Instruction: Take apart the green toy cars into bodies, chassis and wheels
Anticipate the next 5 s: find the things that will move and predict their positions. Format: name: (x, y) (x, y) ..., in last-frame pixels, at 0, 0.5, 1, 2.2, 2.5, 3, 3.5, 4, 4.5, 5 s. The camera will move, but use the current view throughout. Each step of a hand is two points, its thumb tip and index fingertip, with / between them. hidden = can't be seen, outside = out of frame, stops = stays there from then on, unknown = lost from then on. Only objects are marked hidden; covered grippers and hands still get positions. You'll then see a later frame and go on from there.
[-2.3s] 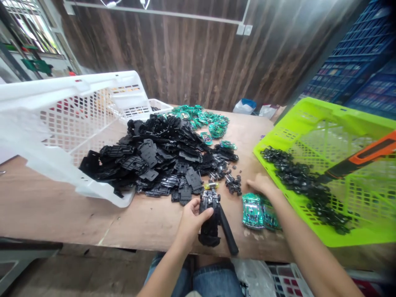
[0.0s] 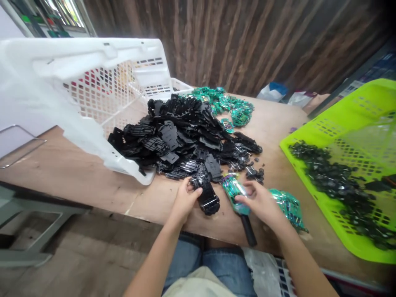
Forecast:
black toy car chassis: (205, 194) (210, 196) (224, 207) (214, 207) (214, 206) (217, 216) (211, 213) (220, 218) (219, 209) (216, 198)
green toy car body: (236, 194) (240, 186) (232, 204) (218, 212) (218, 213) (221, 215) (216, 211) (220, 207) (215, 198) (210, 190)
small yellow-headed mallet: (245, 219) (245, 219) (245, 219) (245, 219) (245, 219) (245, 219) (245, 219) (245, 219) (262, 212) (250, 203)
left hand: (205, 188)/(197, 178) (207, 192)/(201, 178) (225, 205)/(226, 185) (218, 205)/(213, 187) (219, 207)/(217, 198) (220, 222)/(214, 193) (214, 215)/(212, 208) (221, 207)/(217, 205) (216, 200)/(213, 195) (216, 196)/(210, 177)
right hand: (239, 194)/(243, 186) (237, 193)/(243, 185) (228, 210)/(234, 190) (220, 218)/(215, 204) (221, 202)/(219, 204) (228, 211)/(225, 208) (222, 219)/(218, 212) (235, 196)/(226, 205) (266, 232)/(258, 229) unknown

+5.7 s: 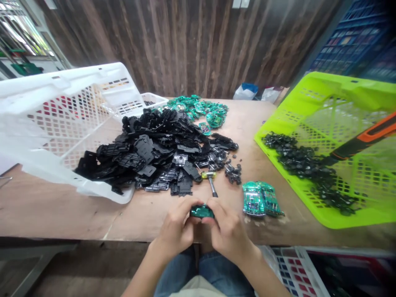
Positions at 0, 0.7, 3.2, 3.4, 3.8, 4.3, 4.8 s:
black toy car chassis: (202, 209) (250, 202) hidden hidden hidden hidden hidden
green toy car body: (202, 213) (250, 190) hidden hidden hidden hidden hidden
handful of black wheel axles: hidden hidden hidden hidden hidden (294, 144) (258, 143)
left hand: (193, 220)/(206, 207) (258, 204)/(249, 188) (203, 140)/(201, 132) (204, 139)/(202, 131) (219, 136)/(217, 131) (221, 139)/(219, 137) (215, 142)/(221, 141)
right hand: (212, 217)/(204, 205) (266, 194)/(268, 196) unknown

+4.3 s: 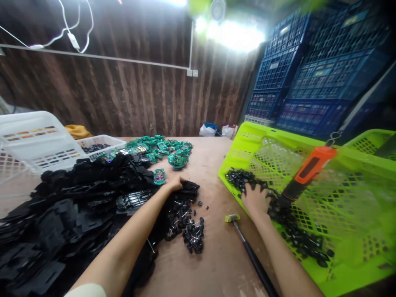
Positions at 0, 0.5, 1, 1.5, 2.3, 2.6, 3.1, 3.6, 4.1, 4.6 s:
black toy car chassis: (187, 186) (185, 190) (167, 173) (164, 234) outside outside outside outside outside outside
handful of black wheel axles: (254, 186) (220, 188) (210, 193) (216, 195) (226, 198) stops
axle with black wheels: hidden hidden hidden (219, 190) outside outside outside outside outside outside
left hand: (186, 184)/(186, 181) (179, 189)/(186, 187) (163, 173)/(162, 165) (156, 228)/(155, 212) (170, 293)/(165, 270) outside/(134, 286) outside outside outside outside
right hand: (245, 192)/(247, 187) (214, 192)/(212, 187) (197, 205)/(196, 200) (214, 188)/(216, 188) outside outside outside outside outside outside/(138, 293)

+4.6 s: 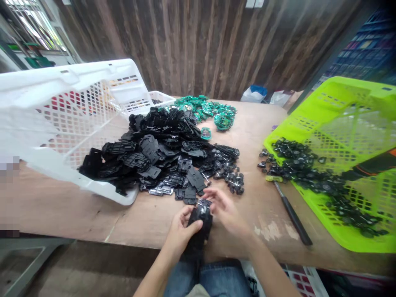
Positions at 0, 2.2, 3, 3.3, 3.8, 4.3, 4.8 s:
black toy car chassis: (199, 227) hidden (214, 205) (226, 219) (228, 218) (229, 231) (223, 216)
green toy car body: (206, 133) (215, 134) (230, 184) (241, 222) (236, 217) (237, 231) (226, 223)
axle with black wheels: (202, 208) hidden (204, 192) hidden hidden hidden hidden
right hand: (208, 203)/(205, 191) (213, 133)/(216, 130) unknown

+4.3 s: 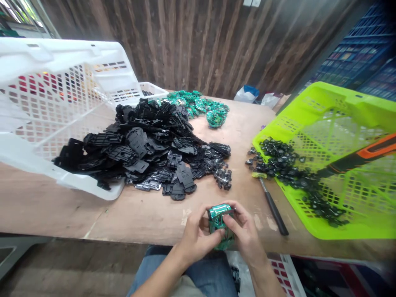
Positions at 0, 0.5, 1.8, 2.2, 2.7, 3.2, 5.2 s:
small yellow-headed mallet: (271, 203) (271, 203) (271, 203) (271, 203) (274, 203) (263, 228) hidden
black toy car chassis: (214, 225) (210, 211) (214, 217) (224, 227) (222, 210) (226, 207) hidden
green toy car body: (222, 224) (212, 217) (215, 213) (225, 218) (220, 207) (215, 196) hidden
left hand: (226, 232)/(221, 213) (212, 212)/(210, 198) (215, 215)/(213, 211) (227, 218)/(223, 217) (218, 204)/(215, 197) (221, 204)/(222, 188) (191, 115)/(190, 111)
right hand: (224, 215)/(221, 205) (217, 212)/(212, 207) (222, 219)/(219, 221) (236, 207)/(230, 212) (277, 211)/(274, 215) (264, 247)/(257, 251) unknown

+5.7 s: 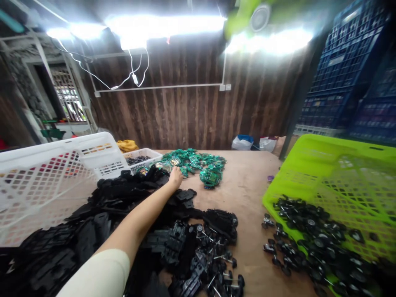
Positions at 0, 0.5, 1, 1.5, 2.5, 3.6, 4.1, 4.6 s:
black toy car chassis: hidden (179, 200) outside outside outside outside outside outside
green toy car body: hidden hidden hidden hidden hidden hidden (202, 180) (219, 185)
axle with black wheels: hidden hidden (275, 236) outside outside outside (168, 296) (175, 296)
left hand: (186, 181)/(186, 176) (174, 205)/(171, 210) outside outside outside outside (178, 296)/(179, 286) outside/(185, 284)

